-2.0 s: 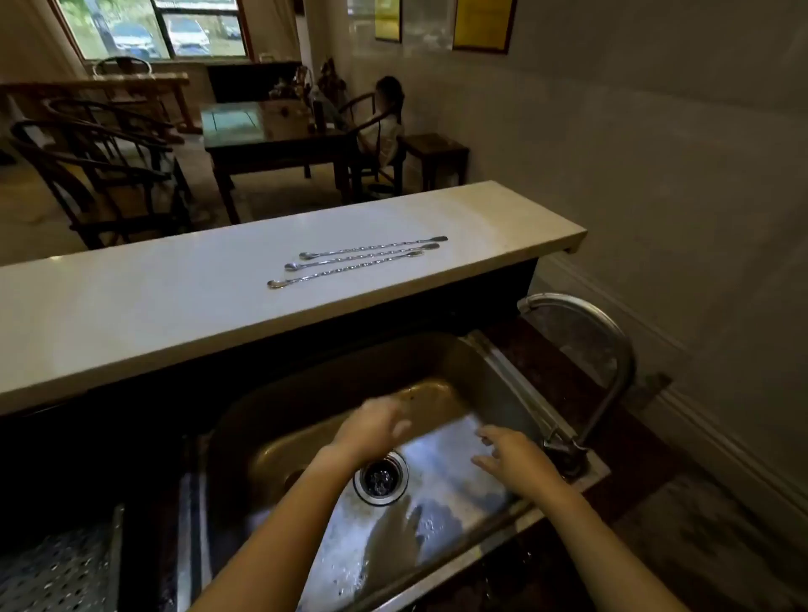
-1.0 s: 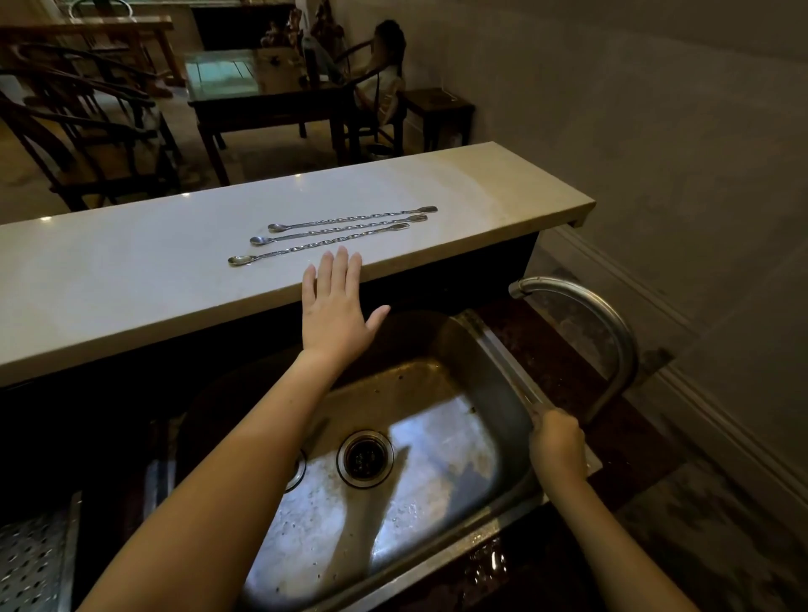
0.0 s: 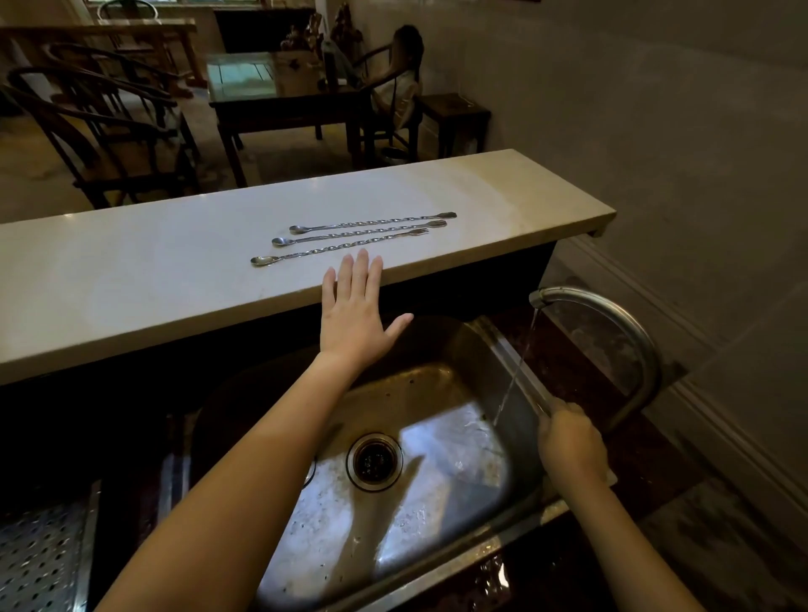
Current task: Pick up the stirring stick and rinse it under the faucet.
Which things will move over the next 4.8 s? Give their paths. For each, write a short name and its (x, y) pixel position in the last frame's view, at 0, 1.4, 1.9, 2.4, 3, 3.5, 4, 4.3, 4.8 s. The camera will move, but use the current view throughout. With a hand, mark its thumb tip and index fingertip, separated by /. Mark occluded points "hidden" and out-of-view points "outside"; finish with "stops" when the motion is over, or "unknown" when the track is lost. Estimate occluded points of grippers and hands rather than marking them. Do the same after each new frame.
twisted metal stirring stick: (341, 246) (339, 239) (435, 276) (523, 384) (529, 398) (507, 378) (455, 351) (459, 352) (524, 393)
left hand: (409, 309)/(374, 253) (406, 311)/(372, 253) (403, 288)/(369, 245) (513, 315)/(526, 316) (532, 314)/(551, 339) (482, 295)/(505, 313) (376, 344)/(399, 340) (384, 327)/(400, 325) (530, 313)/(543, 314)
right hand: (545, 414)/(545, 411) (385, 233)/(380, 231) (483, 320)/(482, 316) (527, 443)/(529, 442) (511, 441)/(517, 449) (512, 422)/(511, 442) (511, 344)/(503, 350) (521, 361)/(506, 370) (509, 462)/(503, 469)

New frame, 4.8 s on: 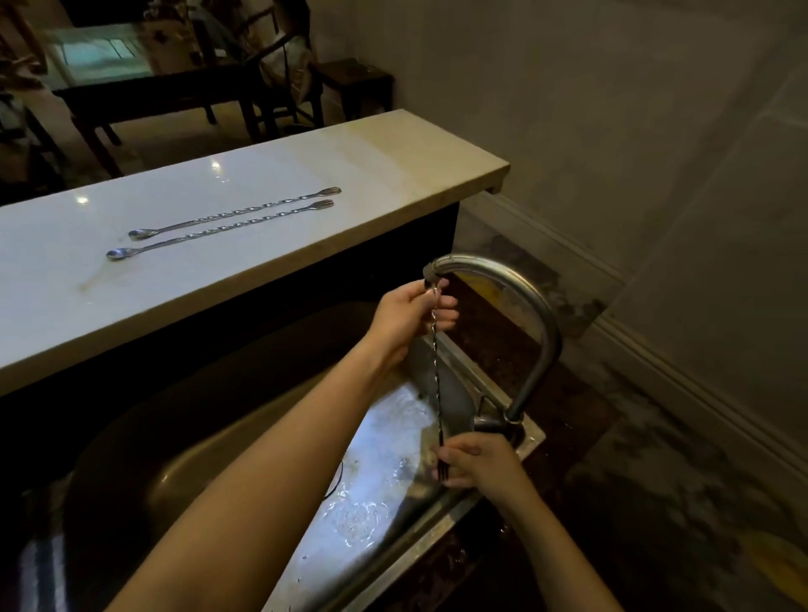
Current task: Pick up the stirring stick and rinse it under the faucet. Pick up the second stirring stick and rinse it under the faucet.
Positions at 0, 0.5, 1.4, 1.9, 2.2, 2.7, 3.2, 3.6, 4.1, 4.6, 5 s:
twisted metal stirring stick: (437, 379) (433, 389) (361, 356) (402, 417) (394, 425) stops
twisted metal stirring stick: (223, 228) (223, 228) (223, 228) (223, 228) (223, 228) (223, 228) (223, 231) (220, 231) (227, 230) (361, 300) (461, 363)
left hand: (435, 289)/(449, 287) (433, 288)/(449, 302) (275, 294)/(253, 265) (265, 298)/(212, 250) (271, 304)/(213, 251) (272, 306)/(208, 243) (278, 313)/(218, 247) (276, 313)/(217, 247) (272, 312)/(214, 248) (290, 223)/(272, 208) (442, 276)/(459, 275)
right hand: (438, 451)/(433, 459) (431, 461)/(426, 466) (391, 394)/(381, 386) (417, 424)/(417, 424) (411, 434)/(413, 432) (342, 323)/(354, 327) (280, 215)/(269, 210) (278, 221)/(271, 219) (284, 223)/(277, 225) (406, 350)/(402, 348) (475, 426)/(479, 422)

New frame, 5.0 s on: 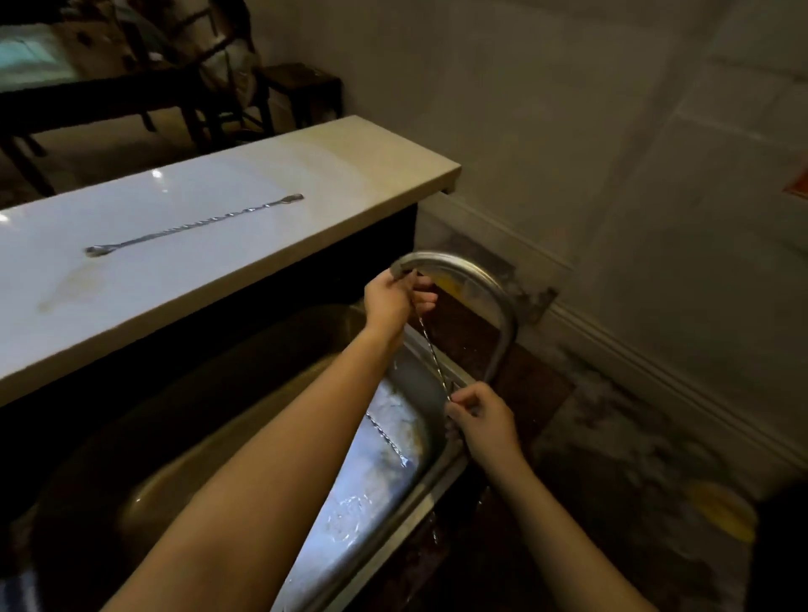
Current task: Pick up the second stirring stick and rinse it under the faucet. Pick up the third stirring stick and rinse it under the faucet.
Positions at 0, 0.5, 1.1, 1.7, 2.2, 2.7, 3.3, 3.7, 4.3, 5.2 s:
twisted metal stirring stick: (433, 353) (433, 366) (397, 363) (325, 353) (333, 343) (414, 368) (387, 379) (394, 402) (383, 408) (386, 412)
left hand: (410, 274)/(424, 272) (417, 276)/(437, 287) (347, 298)/(364, 296) (230, 369)/(257, 356) (246, 319)/(265, 314) (403, 278)/(417, 283) (302, 273)/(277, 234) (250, 293)/(195, 248) (258, 303)/(196, 250) (262, 303)/(203, 249)
right hand: (450, 410)/(453, 405) (438, 421)/(443, 419) (441, 403)/(429, 407) (393, 326)/(387, 328) (403, 358)/(400, 368) (422, 429)/(422, 435) (411, 414)/(407, 414) (412, 416)/(415, 416) (398, 427)/(400, 425) (240, 215)/(238, 207)

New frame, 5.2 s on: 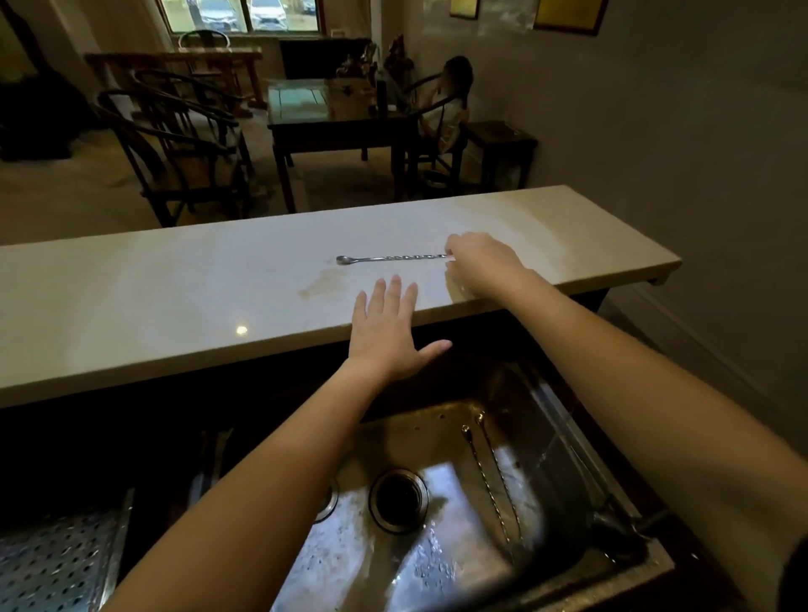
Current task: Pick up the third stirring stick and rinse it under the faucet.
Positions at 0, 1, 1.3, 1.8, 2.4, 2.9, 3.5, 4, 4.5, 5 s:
twisted metal stirring stick: (487, 487) (487, 487) (487, 487) (487, 487) (487, 487) (487, 487) (487, 487) (487, 487) (489, 485) (501, 471)
twisted metal stirring stick: (414, 257) (426, 272) (498, 308) (575, 441) (565, 454) (543, 441) (482, 394) (444, 434) (429, 484) (442, 483)
left hand: (447, 338)/(414, 277) (441, 336)/(411, 276) (430, 309)/(403, 274) (558, 344)/(571, 340) (578, 354)/(603, 398) (552, 382)/(562, 381) (442, 383)/(446, 369) (421, 386)/(428, 379) (407, 430)/(419, 426) (422, 428)/(436, 425)
right hand: (453, 257)/(451, 249) (464, 284)/(460, 283) (538, 343)/(535, 344) (586, 491)/(586, 493) (549, 494)/(561, 504) (553, 482)/(553, 491) (567, 395)/(558, 402) (515, 475)/(515, 486) (501, 505)/(507, 496) (510, 477)/(514, 474)

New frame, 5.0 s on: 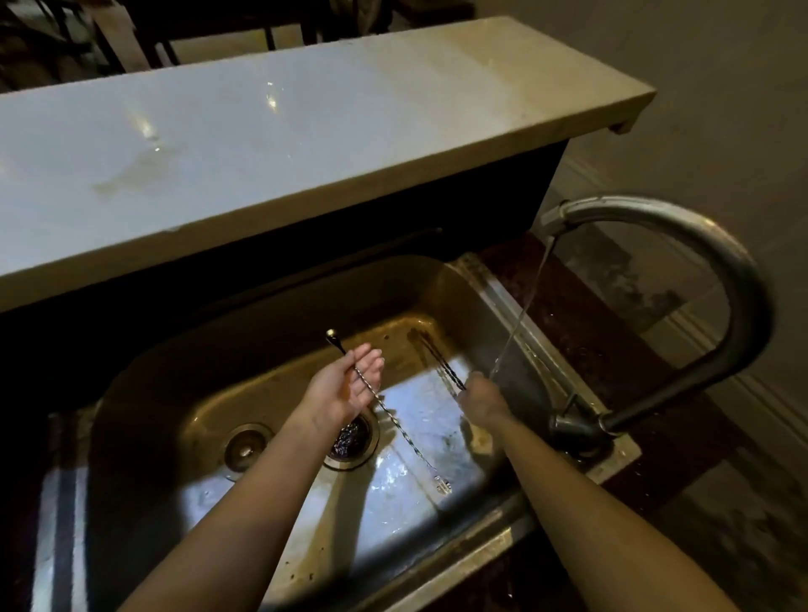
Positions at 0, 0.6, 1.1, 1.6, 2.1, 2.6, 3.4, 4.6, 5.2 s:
twisted metal stirring stick: (457, 385) (510, 351) (461, 323) (430, 301) (432, 301) (462, 344) (503, 363) (415, 323) (397, 341)
twisted metal stirring stick: (462, 384) (511, 351) (458, 323) (428, 300) (430, 302) (459, 344) (497, 363) (414, 323) (396, 339)
twisted metal stirring stick: (389, 413) (499, 336) (460, 320) (427, 300) (430, 298) (465, 344) (506, 363) (417, 324) (399, 342)
metal faucet handle: (566, 421) (566, 421) (566, 421) (566, 421) (566, 421) (566, 421) (566, 421) hidden (589, 418)
left hand: (357, 355)/(372, 350) (474, 295)/(494, 294) (398, 282)/(416, 271) (371, 290)/(369, 266) (371, 275)/(369, 263) (427, 242)/(452, 240) (544, 250)/(571, 282) (354, 319)/(351, 300) (332, 333)/(331, 314)
right hand: (466, 390)/(471, 386) (538, 384)/(532, 371) (513, 342)/(519, 366) (521, 281)/(516, 308) (519, 295)/(511, 319) (487, 416)/(479, 436) (482, 436)/(474, 451) (507, 313)/(502, 328) (548, 359)/(533, 372)

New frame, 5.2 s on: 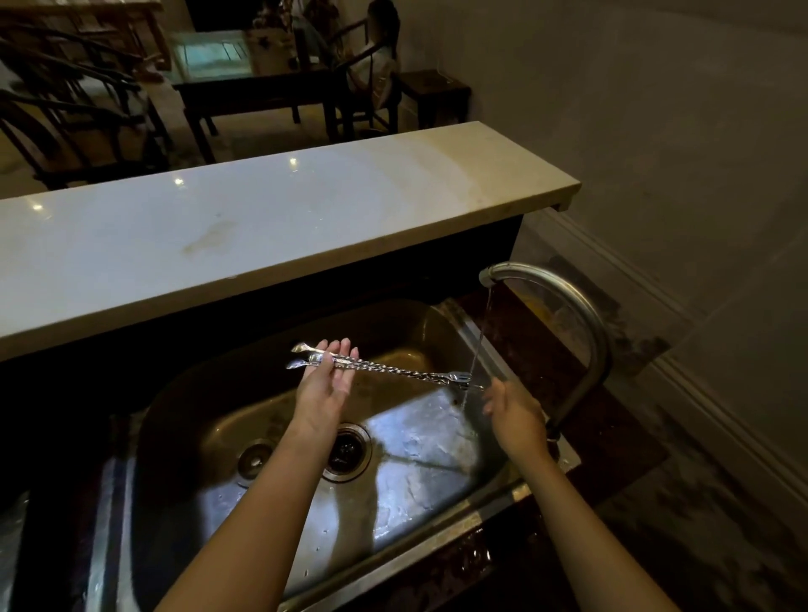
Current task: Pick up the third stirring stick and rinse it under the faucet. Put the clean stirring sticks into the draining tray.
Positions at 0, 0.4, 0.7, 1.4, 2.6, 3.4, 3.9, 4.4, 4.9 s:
twisted metal stirring stick: (385, 368) (364, 401) (250, 412) outside outside outside outside outside outside
twisted metal stirring stick: (385, 368) (364, 401) (251, 412) outside outside outside outside outside outside
twisted metal stirring stick: (385, 368) (351, 422) (103, 501) hidden outside hidden hidden hidden hidden
left hand: (333, 359)/(333, 345) (305, 370)/(310, 354) (204, 381)/(209, 362) outside outside outside outside outside outside
right hand: (497, 382)/(489, 394) (457, 378)/(458, 390) (278, 430)/(273, 452) outside outside outside outside outside outside

